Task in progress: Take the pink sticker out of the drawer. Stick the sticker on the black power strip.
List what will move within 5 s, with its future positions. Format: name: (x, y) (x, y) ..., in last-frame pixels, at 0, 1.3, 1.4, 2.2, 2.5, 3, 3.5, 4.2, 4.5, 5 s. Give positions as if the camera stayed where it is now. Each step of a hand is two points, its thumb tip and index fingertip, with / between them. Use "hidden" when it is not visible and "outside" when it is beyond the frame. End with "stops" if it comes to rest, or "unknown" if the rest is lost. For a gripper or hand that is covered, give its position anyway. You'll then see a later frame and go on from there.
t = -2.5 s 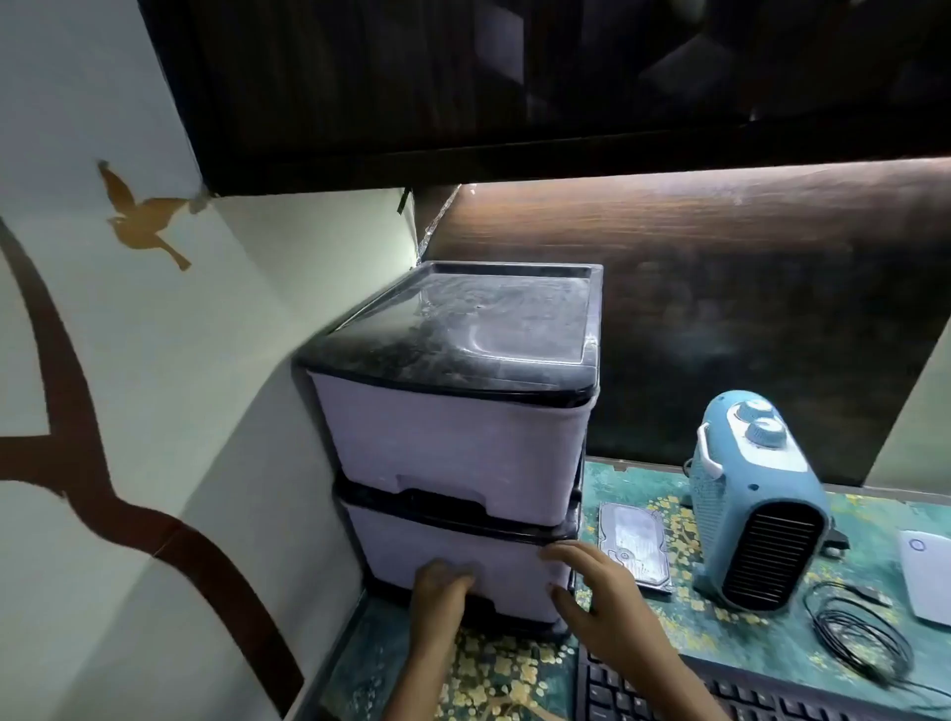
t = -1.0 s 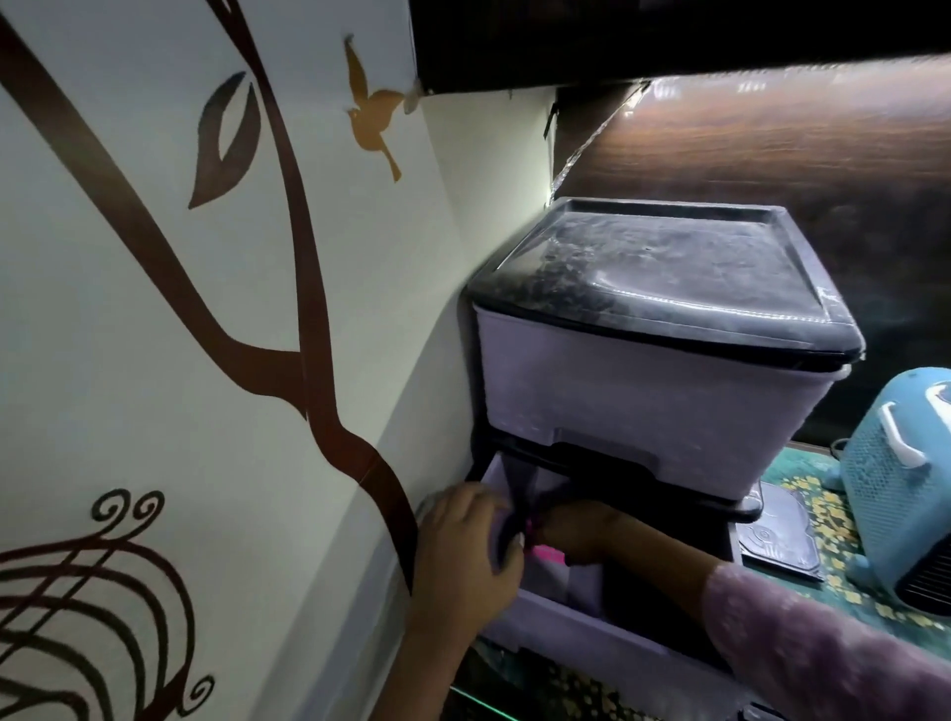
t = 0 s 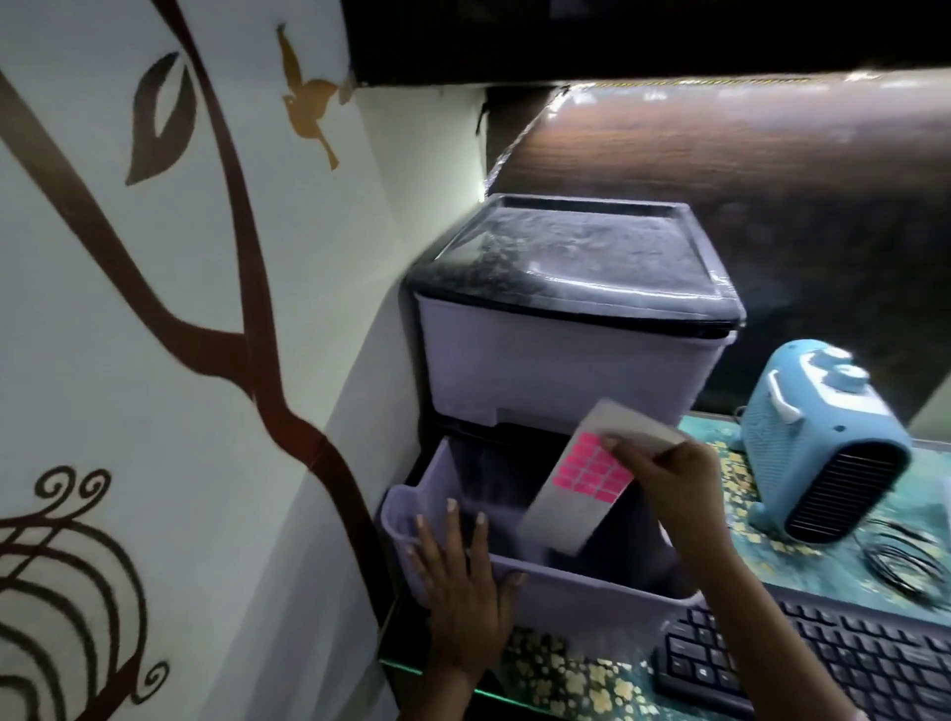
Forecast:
lavender plastic drawer: (535, 572) (725, 500) (725, 500) hidden hidden hidden hidden hidden hidden hidden
sheet of pink stickers: (591, 476) outside outside outside outside outside outside outside stops
left hand: (514, 550)/(472, 491) outside outside outside outside outside outside outside outside outside
right hand: (612, 441)/(617, 436) outside outside outside outside outside outside outside outside outside

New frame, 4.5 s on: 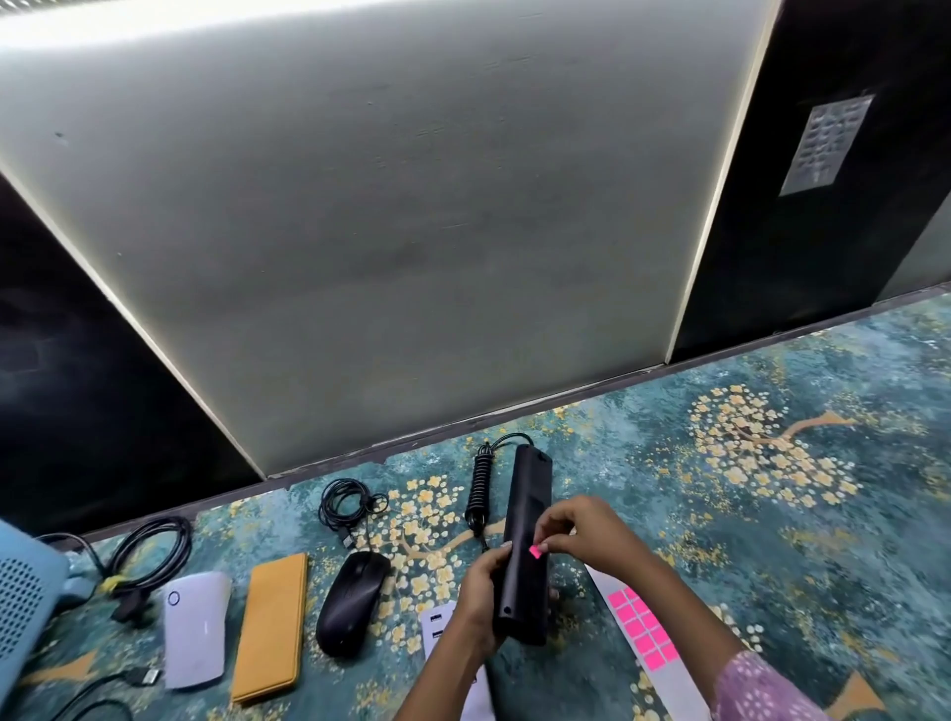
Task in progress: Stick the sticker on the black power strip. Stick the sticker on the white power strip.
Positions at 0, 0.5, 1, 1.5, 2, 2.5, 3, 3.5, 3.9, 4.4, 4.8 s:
sheet of pink stickers: (651, 647) (651, 647) (651, 647) (651, 647) (651, 647) (651, 647) outside outside outside outside outside
black power strip: (526, 544) (523, 547) (527, 544) (547, 541) (520, 527) (517, 544) stops
left hand: (516, 552)/(545, 563) (511, 549)/(544, 562) (521, 543)/(549, 557) (515, 532)/(514, 529) (485, 552)/(472, 519) (493, 564)/(485, 526) (561, 616)/(559, 569) (598, 607)/(597, 601) (576, 600)/(581, 598) (557, 585)/(559, 586) (546, 580)/(541, 587)
right hand: (534, 546)/(535, 545) (530, 526)/(530, 503) (538, 533)/(546, 508) (536, 538)/(544, 534) (520, 514)/(531, 537) (593, 564)/(598, 539) (639, 649)/(670, 593) (597, 654)/(614, 588) (593, 626)/(582, 589) (572, 642)/(578, 626) (604, 628)/(632, 560)

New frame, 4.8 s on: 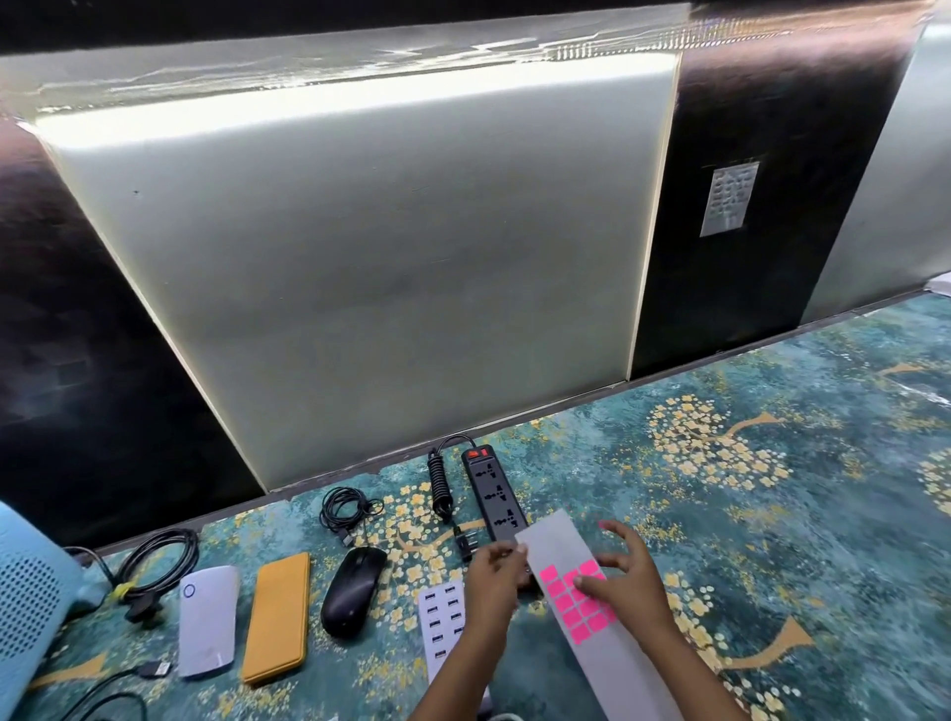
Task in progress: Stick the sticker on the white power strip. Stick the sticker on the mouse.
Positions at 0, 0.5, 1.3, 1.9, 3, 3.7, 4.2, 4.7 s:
sheet of pink stickers: (593, 621) (611, 640) (607, 628) stops
white USB power strip: (446, 636) (457, 650) (435, 656) (434, 665) (431, 639) (450, 639) stops
left hand: (524, 545)/(520, 552) (487, 624)/(423, 587) (412, 593)/(455, 609) (412, 594)/(454, 610) (433, 568)/(424, 597) (443, 637)/(418, 649) (462, 579)/(457, 556) (520, 586)/(507, 556)
right hand: (575, 585)/(596, 527) (602, 601)/(612, 544) (444, 627)/(445, 615) (433, 621)/(437, 567) (437, 623)/(429, 583) (461, 621)/(452, 598) (567, 571)/(574, 542) (580, 612)/(587, 571)

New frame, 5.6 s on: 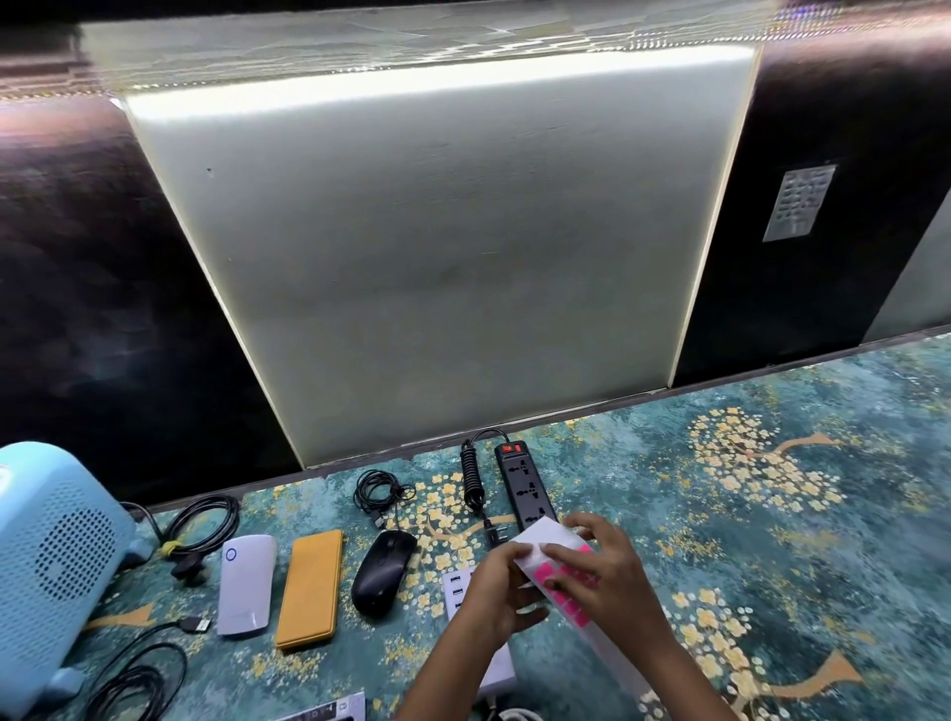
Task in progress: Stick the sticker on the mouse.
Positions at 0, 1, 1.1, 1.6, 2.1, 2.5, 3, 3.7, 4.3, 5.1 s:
sheet of pink stickers: (580, 602) (628, 624) (638, 633) (632, 622) stops
black computer mouse: (383, 572) (383, 572) (383, 572) (384, 563) (379, 549) (402, 572) (409, 574) (407, 573) (399, 574) (405, 566)
small pink sticker: hidden hidden hidden hidden (514, 533) (415, 551) (401, 554) (400, 551) (400, 549) hidden
left hand: (533, 554)/(542, 569) (516, 551)/(527, 551) (505, 554)/(514, 551) (418, 555)/(391, 530) (383, 536)/(390, 544) (387, 573)/(419, 566) (403, 585)/(416, 564) (401, 578)/(412, 557) (395, 569)/(398, 550) (426, 593)/(388, 532)
right hand: (547, 572)/(541, 548) (614, 576)/(647, 527) (626, 588)/(660, 540) (618, 590)/(628, 538) (509, 549)/(509, 538) (414, 555)/(417, 551) (398, 555)/(400, 548) (391, 550)/(414, 527) (409, 538)/(405, 534) (417, 536)/(406, 522)

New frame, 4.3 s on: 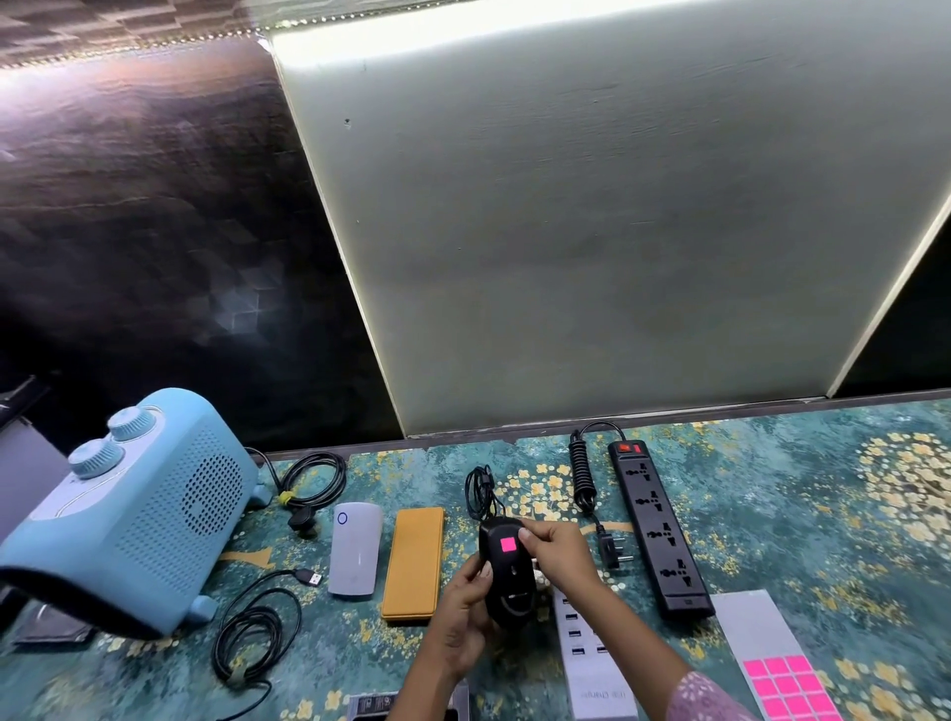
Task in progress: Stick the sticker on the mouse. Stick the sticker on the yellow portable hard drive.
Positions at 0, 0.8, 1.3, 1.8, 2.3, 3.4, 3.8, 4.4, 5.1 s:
sheet of pink stickers: (783, 681) (783, 681) (783, 681) outside outside (748, 713) (795, 708) stops
black computer mouse: (507, 571) (510, 562) (507, 545) stops
small pink sticker: hidden hidden hidden hidden hidden (772, 594) hidden hidden (494, 568)
left hand: (505, 568)/(507, 546) (533, 596)/(493, 521) (546, 586)/(541, 533) (645, 642)/(652, 591) (763, 643)/(746, 619) (721, 623)/(702, 607) (662, 599)/(661, 591) (534, 586)/(534, 580) (443, 611)/(411, 550)
right hand: (517, 534)/(511, 527) (526, 533)/(512, 514) (655, 567)/(647, 540) (767, 686)/(822, 649) (747, 680)/(777, 637) (740, 673)/(761, 605) (805, 680)/(855, 643) (699, 659)/(724, 609) (470, 603)/(478, 571)

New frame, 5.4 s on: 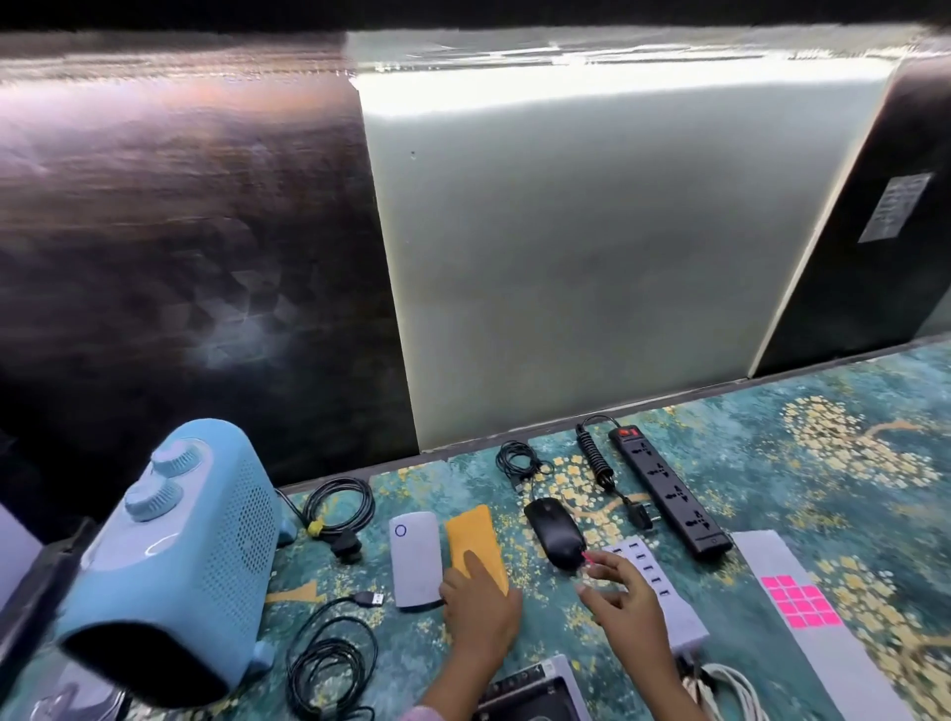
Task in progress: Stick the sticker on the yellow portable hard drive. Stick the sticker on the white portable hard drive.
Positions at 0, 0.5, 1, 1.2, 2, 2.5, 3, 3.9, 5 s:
sheet of pink stickers: (810, 617) (810, 617) (810, 617) (810, 617) (810, 617) (810, 617) (810, 617) (810, 617) (736, 569)
yellow portable hard drive: (477, 555) (484, 571) (478, 590) (480, 593) (495, 587) (490, 571) (490, 556) (500, 562) (500, 562)
small pink sticker: (590, 559) (508, 543) (472, 558) (475, 561) (482, 557) hidden hidden hidden hidden
left hand: (512, 580)/(470, 558) (497, 601)/(499, 552) (458, 571)/(501, 554) (458, 574)/(503, 556) (446, 549)/(508, 553) (440, 543)/(479, 544) (487, 578)/(477, 557) (638, 568)/(645, 547) (735, 519)/(739, 522)
right hand: (576, 587)/(583, 561) (510, 550)/(508, 541) (470, 553)/(480, 554) (470, 556)/(498, 549) (486, 544)/(491, 516) (483, 555)/(477, 551) (503, 544)/(500, 550) (733, 572)/(731, 543) (752, 545)/(771, 503)

